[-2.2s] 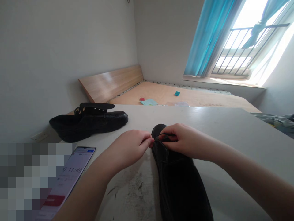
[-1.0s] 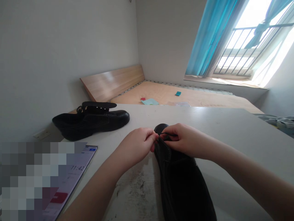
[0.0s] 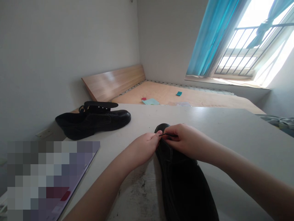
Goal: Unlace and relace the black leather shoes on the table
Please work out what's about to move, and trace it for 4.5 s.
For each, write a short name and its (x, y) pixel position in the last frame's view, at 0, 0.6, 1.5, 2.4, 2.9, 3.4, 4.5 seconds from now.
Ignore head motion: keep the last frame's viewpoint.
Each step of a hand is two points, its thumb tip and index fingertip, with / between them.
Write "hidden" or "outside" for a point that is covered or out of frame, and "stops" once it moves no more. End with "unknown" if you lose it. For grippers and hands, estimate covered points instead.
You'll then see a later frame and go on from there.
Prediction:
black shoelace: (163, 136) (165, 132) (163, 125) (208, 117) hidden hidden (191, 151)
left hand: (163, 132)/(157, 148) (139, 133)/(144, 128) (146, 116)/(156, 100) (165, 130)/(171, 129) (173, 142)/(180, 133) (173, 136)/(176, 130) (166, 125)/(166, 130)
right hand: (164, 140)/(168, 145) (173, 115)/(180, 121) (163, 125)/(168, 132) (255, 75)/(243, 98) unknown

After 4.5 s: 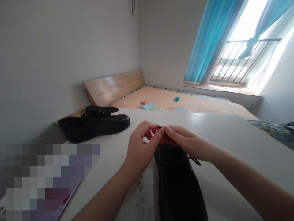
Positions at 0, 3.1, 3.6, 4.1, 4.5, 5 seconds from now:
black shoelace: (184, 153) (156, 138) (175, 143) (173, 142) stops
left hand: (163, 130)/(162, 135) (120, 101)/(127, 115) (164, 140)/(158, 149) (164, 145)/(156, 156) (158, 153)/(149, 162) (163, 150)/(158, 160)
right hand: (160, 129)/(163, 142) (184, 126)/(182, 127) (194, 154)/(205, 158) (190, 159)/(200, 163) (191, 158)/(201, 161) (190, 157)/(199, 160)

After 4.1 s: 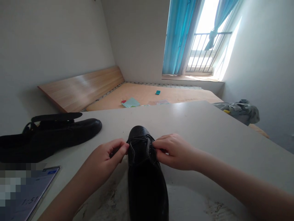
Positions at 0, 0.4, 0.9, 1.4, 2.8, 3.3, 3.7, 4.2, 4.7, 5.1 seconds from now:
black leather shoe: (146, 176) (147, 177) (147, 177) (147, 178) (147, 178) (146, 178) (146, 178) (146, 181) (142, 185) (142, 185)
black shoelace: (141, 140) (140, 140) (140, 140) (137, 140) (139, 139) (138, 139) (137, 139) (138, 139) (131, 144) (110, 153)
left hand: (130, 145)/(124, 159) (124, 156)/(113, 168) (128, 151)/(127, 163) (125, 151)/(125, 162) (125, 151)/(135, 147) (120, 158)/(128, 153) (125, 154)/(129, 156) (125, 155)/(128, 155) (113, 144)/(115, 143) unknown
right hand: (158, 153)/(166, 154) (160, 152)/(167, 152) (159, 150)/(166, 152) (155, 144)/(147, 140) (157, 150)/(150, 146) (156, 148)/(155, 148) (157, 148)/(154, 149) (157, 148)/(154, 149) (161, 137)/(157, 143) (120, 141)/(128, 155)

